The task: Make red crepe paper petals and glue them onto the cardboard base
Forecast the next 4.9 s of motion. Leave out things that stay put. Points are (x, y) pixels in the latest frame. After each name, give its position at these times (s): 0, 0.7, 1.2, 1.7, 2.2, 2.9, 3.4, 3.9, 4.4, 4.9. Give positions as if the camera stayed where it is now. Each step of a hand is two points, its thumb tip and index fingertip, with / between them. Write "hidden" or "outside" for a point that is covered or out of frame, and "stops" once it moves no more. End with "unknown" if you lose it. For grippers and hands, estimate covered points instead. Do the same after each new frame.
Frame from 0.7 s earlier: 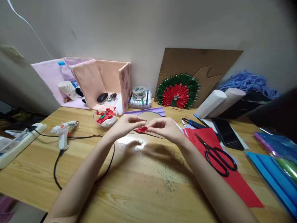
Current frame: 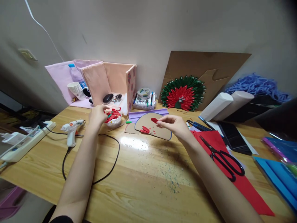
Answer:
red crepe paper petal: (155, 120) (153, 125) (153, 124) (155, 123) (154, 121) (156, 122) (155, 124) stops
left hand: (108, 113)/(110, 109) (154, 124)/(152, 125) (157, 125)/(155, 125) (157, 124)/(154, 126) (157, 122)/(157, 120) (158, 122)/(156, 122) (157, 126)/(155, 127) (156, 126)/(154, 129) stops
right hand: (157, 123)/(158, 122) (152, 125)/(155, 124) (154, 124)/(153, 122) (156, 122)/(154, 123) (156, 122)/(155, 122) (157, 122)/(157, 123) (156, 124)/(156, 125) (156, 125)/(154, 125) (156, 129)/(154, 128) (157, 126)/(155, 128)

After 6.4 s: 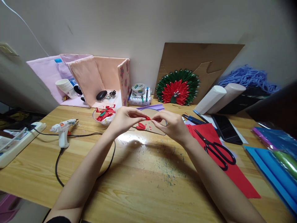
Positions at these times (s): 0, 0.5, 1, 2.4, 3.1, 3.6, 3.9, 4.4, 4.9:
left hand: (148, 120)/(148, 117) (147, 118)/(146, 117) (144, 117)/(142, 115) (143, 119)/(145, 118) (139, 117)/(140, 116) (149, 116)/(147, 118) (148, 116)/(147, 118) (153, 118)/(150, 120) (152, 116)/(149, 118)

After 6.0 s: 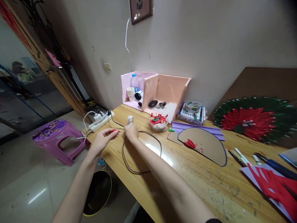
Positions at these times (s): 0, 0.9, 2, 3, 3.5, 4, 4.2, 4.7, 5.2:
red crepe paper petal: (116, 131) (192, 139) (190, 137) (173, 135) (128, 129) (181, 130) (198, 134) (197, 138) (197, 139)
white hot glue gun: (130, 121) (233, 147) (227, 148) (227, 141) (135, 124) (133, 121) stops
left hand: (119, 131)/(118, 131) (196, 143)/(193, 144) (194, 138)/(191, 140) (178, 137)/(175, 138) (133, 129)/(133, 130) (183, 128)/(182, 132) (199, 133)/(197, 136) (200, 137)/(198, 139) (201, 138)/(197, 140)
right hand: (126, 126)/(128, 126) (227, 157)/(221, 161) (224, 157)/(229, 169) (217, 144)/(214, 154) (131, 128)/(132, 128) unknown

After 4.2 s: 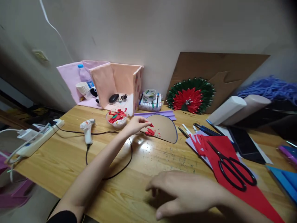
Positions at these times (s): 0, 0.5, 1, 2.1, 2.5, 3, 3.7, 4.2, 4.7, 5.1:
left hand: (151, 124)/(151, 126) (156, 126)/(155, 128) (156, 126)/(154, 129) (154, 128)/(153, 130) (155, 127)/(153, 129) (153, 126)/(150, 129) (152, 126)/(149, 129) (153, 128)/(152, 128) (153, 130)/(152, 128) (152, 131)/(152, 129)
right hand: (153, 213)/(142, 187) (164, 128)/(164, 130) (159, 127)/(159, 128) (157, 132)/(157, 133) stops

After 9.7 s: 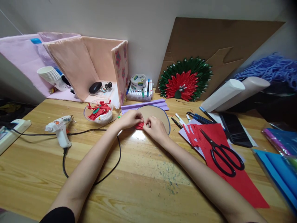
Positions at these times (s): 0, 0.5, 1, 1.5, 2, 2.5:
left hand: (142, 121)/(144, 122) (145, 121)/(146, 121) (142, 120)/(145, 119) (138, 113)/(135, 119) (142, 124)/(135, 121) (143, 125)/(136, 121)
right hand: (146, 124)/(146, 126) (146, 125)/(146, 125) (147, 124)/(148, 126) (170, 122)/(169, 124) (168, 133)/(162, 127) (168, 133)/(162, 127)

